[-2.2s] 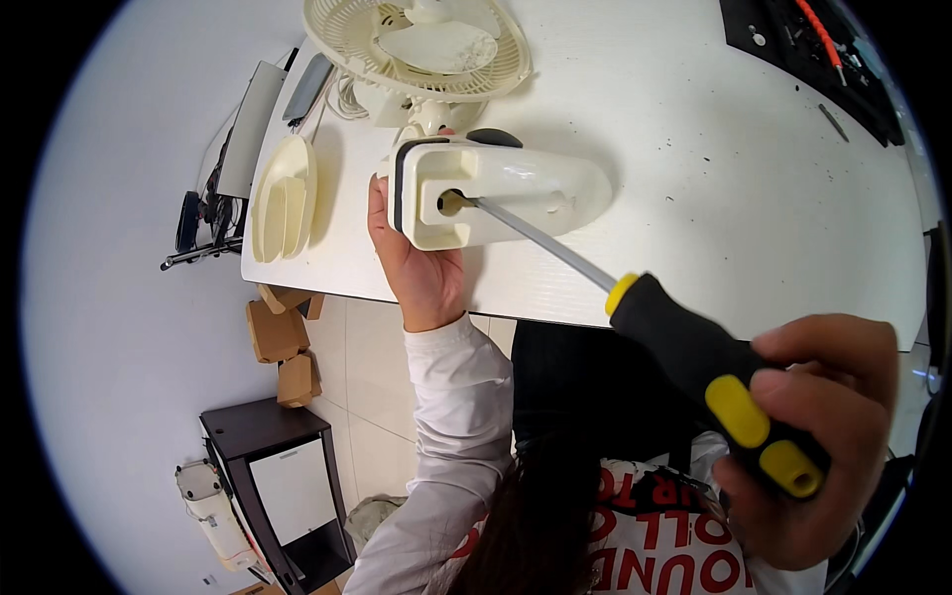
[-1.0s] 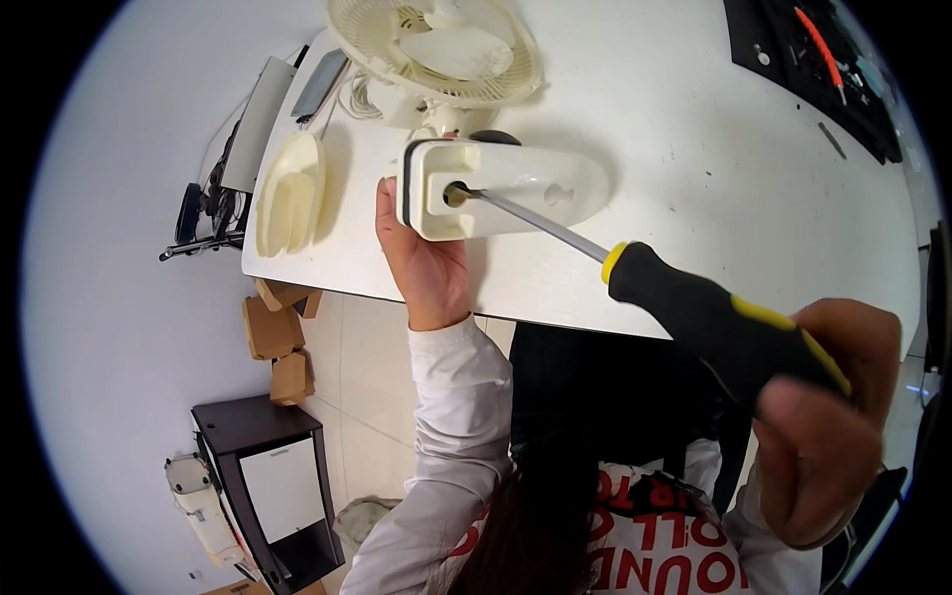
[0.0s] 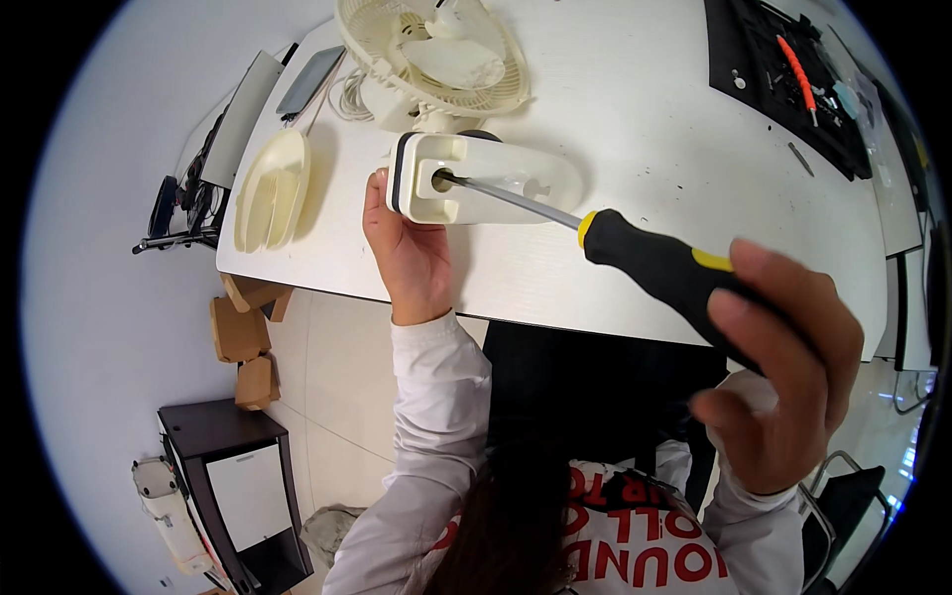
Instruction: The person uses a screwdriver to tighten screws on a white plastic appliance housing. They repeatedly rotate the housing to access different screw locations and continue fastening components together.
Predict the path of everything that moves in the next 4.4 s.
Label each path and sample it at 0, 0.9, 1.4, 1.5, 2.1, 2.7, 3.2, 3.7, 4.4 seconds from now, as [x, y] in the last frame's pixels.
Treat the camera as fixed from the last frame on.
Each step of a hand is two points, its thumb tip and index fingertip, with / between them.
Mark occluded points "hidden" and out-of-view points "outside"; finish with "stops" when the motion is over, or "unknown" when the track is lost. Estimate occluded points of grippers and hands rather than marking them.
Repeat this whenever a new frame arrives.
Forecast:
black and yellow screwdriver: [632, 253] [608, 276] [608, 277] [606, 283] [618, 264] [612, 253] [613, 251] [610, 241] [645, 222]
white plastic fan clamp base: [480, 180] [476, 187] [479, 186] [477, 190] [483, 179] [482, 174] [479, 172] [483, 167] [478, 158]
left hand: [381, 180]/[397, 173] [377, 186]/[397, 160] [376, 189]/[394, 162] [379, 189]/[397, 161] [384, 179]/[412, 174] [388, 183]/[413, 171] [387, 188]/[406, 157] stops
right hand: [706, 373]/[716, 319] [672, 463]/[688, 424] [677, 396]/[726, 336] [667, 411]/[733, 330] [707, 364]/[705, 305] [673, 375]/[667, 325] [668, 395]/[736, 224] [682, 339]/[660, 320] [735, 314]/[763, 258]

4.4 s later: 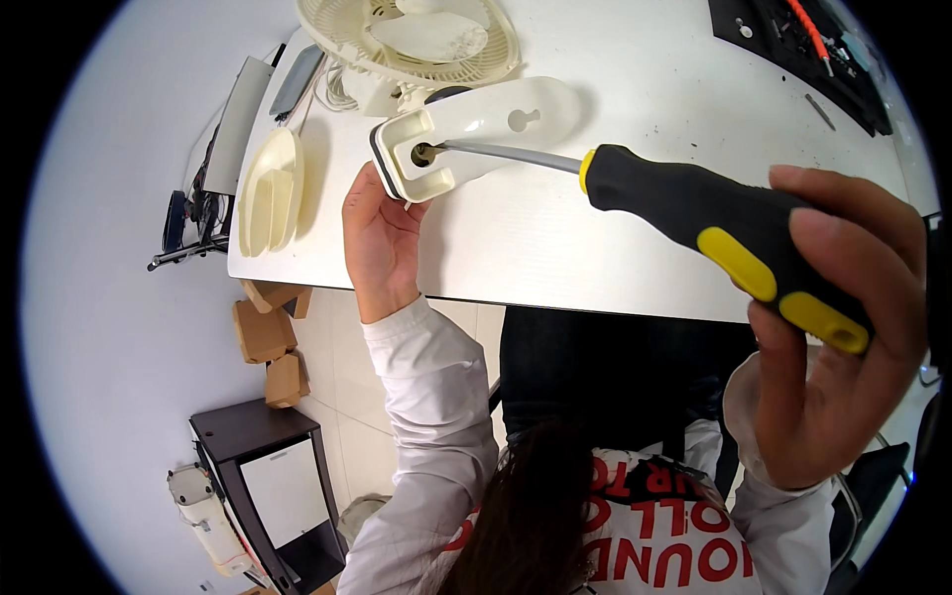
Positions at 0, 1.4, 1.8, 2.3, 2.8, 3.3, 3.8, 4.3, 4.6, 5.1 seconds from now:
black and yellow screwdriver: [643, 186] [614, 185] [640, 190] [632, 204] [724, 209] [746, 235] [749, 230] [777, 234] [775, 303] hidden
white plastic fan clamp base: [466, 135] [469, 143] [477, 140] [479, 144] [493, 144] [498, 152] [516, 147] [528, 144] [482, 211] [548, 353]
left hand: [368, 174]/[387, 144] [373, 177]/[392, 144] [378, 161]/[403, 161] [380, 171]/[399, 150] [413, 146]/[439, 156] [441, 147]/[470, 155] [468, 154]/[491, 154] [486, 157]/[502, 144] [444, 225]/[452, 215] [568, 493]/[508, 490]
right hand: [761, 293]/[795, 225] [759, 282]/[774, 162] [760, 274]/[789, 160] [736, 302]/[761, 206] [817, 274]/[815, 205] [790, 279]/[786, 242] [817, 245]/[774, 230] [830, 249]/[796, 238] [769, 354]/[787, 289] [685, 384]/[663, 352]

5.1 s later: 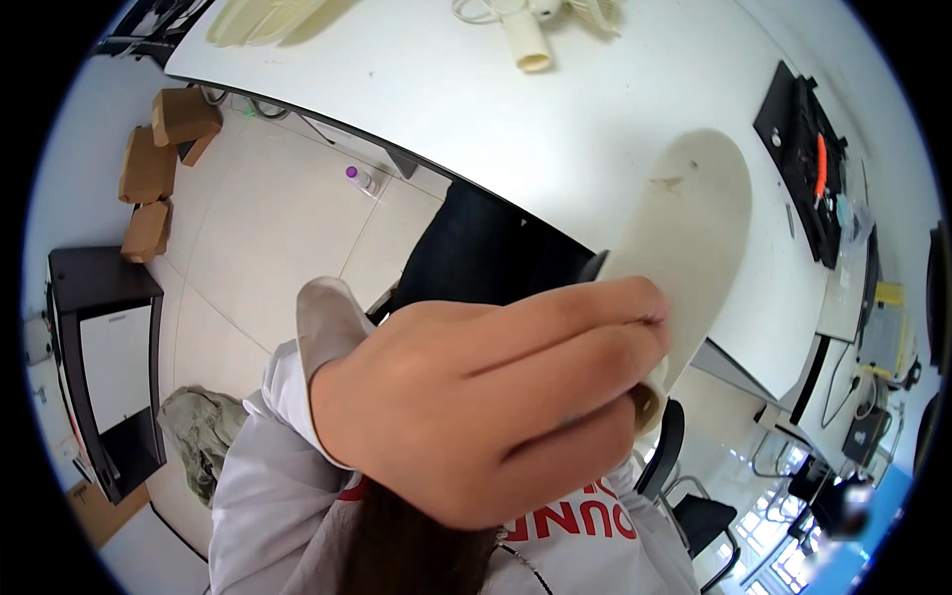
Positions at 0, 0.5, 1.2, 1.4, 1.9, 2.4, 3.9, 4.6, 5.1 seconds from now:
white plastic fan clamp base: [677, 253] [638, 256] [624, 229] [624, 231] [629, 240] [597, 257] [595, 391] [596, 404] [585, 407]
left hand: [618, 405]/[573, 392] [647, 419]/[656, 397] [648, 393]/[674, 336] [646, 395]/[666, 332] [650, 390]/[672, 341] [640, 410]/[656, 361] [566, 440]/[560, 444] [561, 452]/[563, 465] [553, 472]/[563, 484]
right hand: [592, 362]/[574, 327] [570, 330]/[547, 308] [578, 322]/[554, 297] [579, 320]/[554, 301] [586, 323]/[559, 304] [599, 314]/[562, 313] [567, 310]/[548, 342] [600, 350]/[567, 335] [598, 349]/[566, 324]

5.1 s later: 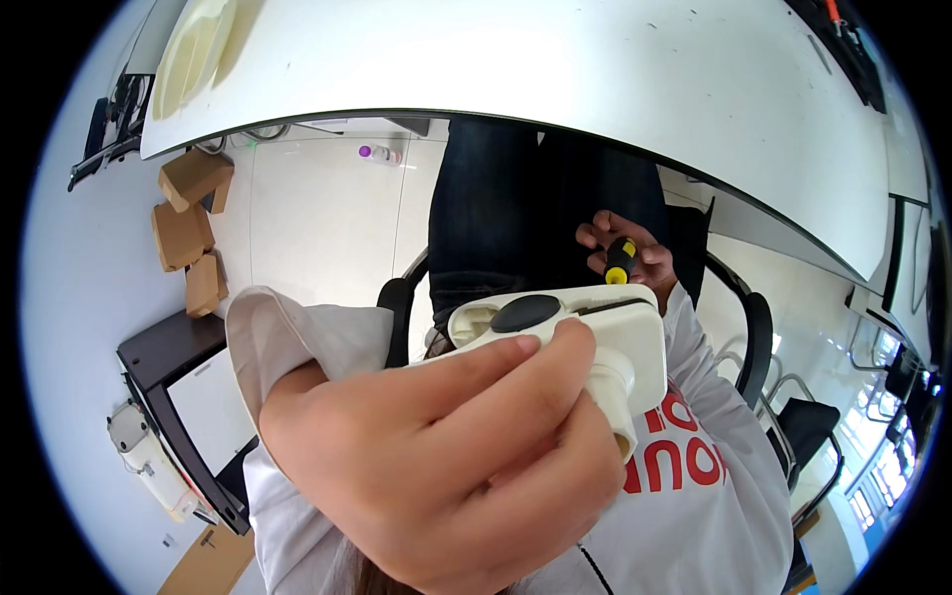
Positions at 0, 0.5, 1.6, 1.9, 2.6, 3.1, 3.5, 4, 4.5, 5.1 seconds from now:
black and yellow screwdriver: [619, 265] [606, 262] [597, 256] [608, 246] [605, 255] [604, 268] [614, 257] [619, 256] [600, 261] [601, 262]
white plastic fan clamp base: [595, 335] [591, 322] [575, 306] [577, 302] [585, 307] [590, 308] [594, 307] [595, 305] [588, 302] [587, 305]
left hand: [570, 426]/[563, 449] [579, 416]/[569, 436] [591, 398]/[585, 413] [589, 402]/[585, 414] [592, 403]/[588, 414] [600, 408]/[595, 425] [600, 402]/[587, 418] [591, 407]/[581, 425] [595, 396]/[590, 413] [588, 410]/[575, 424]
right hand: [648, 250]/[605, 230] [627, 228]/[591, 238] [612, 223]/[584, 236] [630, 231]/[602, 212] [623, 223]/[597, 228] [611, 234]/[583, 251] [635, 229]/[599, 234] [646, 230]/[611, 227] [619, 229]/[589, 237] [625, 231]/[589, 232]

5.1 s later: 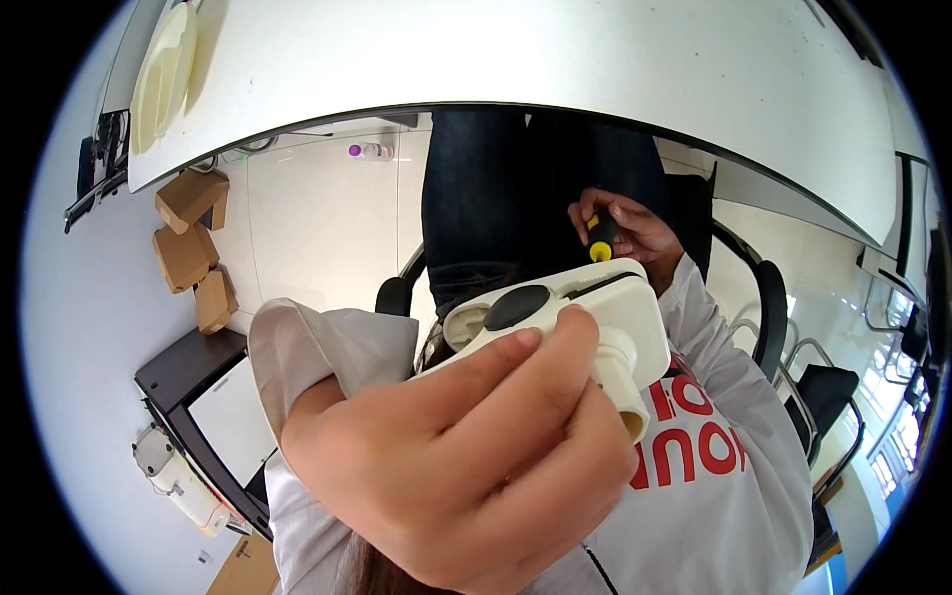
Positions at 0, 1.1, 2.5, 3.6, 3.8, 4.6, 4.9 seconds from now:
black and yellow screwdriver: [601, 241] [604, 245] [605, 238] [593, 210] [592, 215] [585, 223] [534, 251]
white plastic fan clamp base: [576, 300] [580, 300] [573, 290] [609, 264] [605, 265] [464, 247] [382, 265]
left hand: [585, 413]/[567, 434] [590, 412]/[566, 428] [592, 392]/[576, 408] [578, 340]/[589, 267] [578, 344]/[588, 271] [436, 290]/[404, 191] [341, 254]/[327, 207]
right hand: [623, 207]/[586, 211] [608, 199]/[587, 228] [609, 195]/[581, 215] [610, 193]/[582, 196] [601, 183]/[581, 199] [615, 203]/[588, 196] [569, 221]/[552, 239]

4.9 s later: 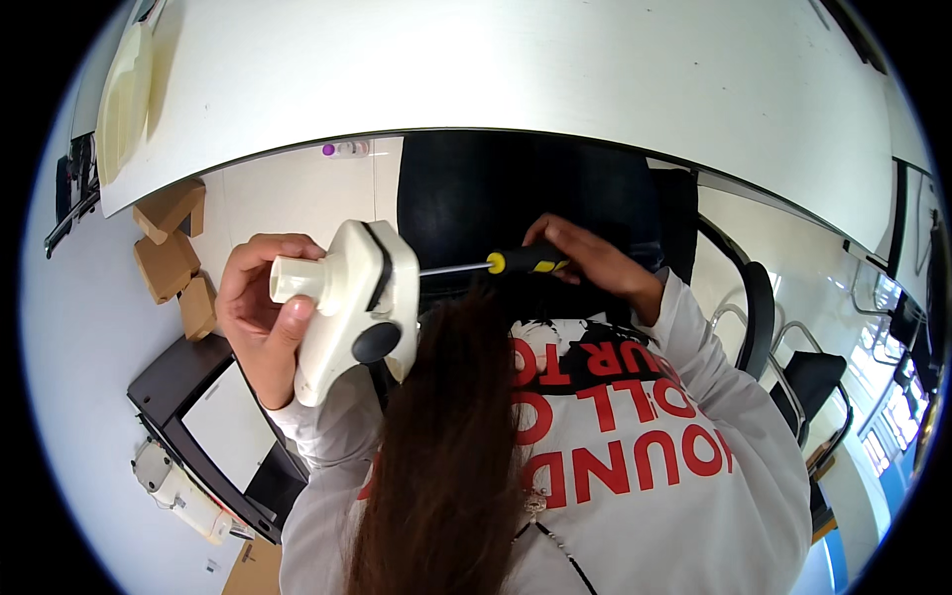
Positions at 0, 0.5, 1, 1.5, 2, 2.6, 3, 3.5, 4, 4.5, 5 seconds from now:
black and yellow screwdriver: [515, 260] [536, 243] [558, 237] [557, 244] [583, 242] [595, 238] [595, 240] [601, 232] [593, 232] [598, 224] [595, 220]
white plastic fan clamp base: [357, 305] [389, 285] [354, 295] [373, 285] [392, 272] [406, 265] [412, 265] [412, 269] [411, 264] stops
left hand: [312, 301]/[295, 246] [347, 286]/[331, 227] [288, 256]/[296, 217] [315, 240]/[324, 213] [343, 229]/[345, 210] [357, 222]/[354, 206] [365, 222]/[370, 220] [364, 226]/[373, 230] [365, 226]/[377, 234] [365, 229]/[372, 221] [371, 228]/[378, 227]
right hand: [550, 229]/[533, 246] [556, 262]/[555, 221] [618, 265]/[622, 195] [619, 275]/[629, 198] [633, 258]/[628, 199] [641, 272]/[631, 208] [642, 262]/[638, 212] [655, 234]/[643, 202] [638, 261]/[637, 208] [648, 212]/[629, 210] [635, 245]/[638, 197]

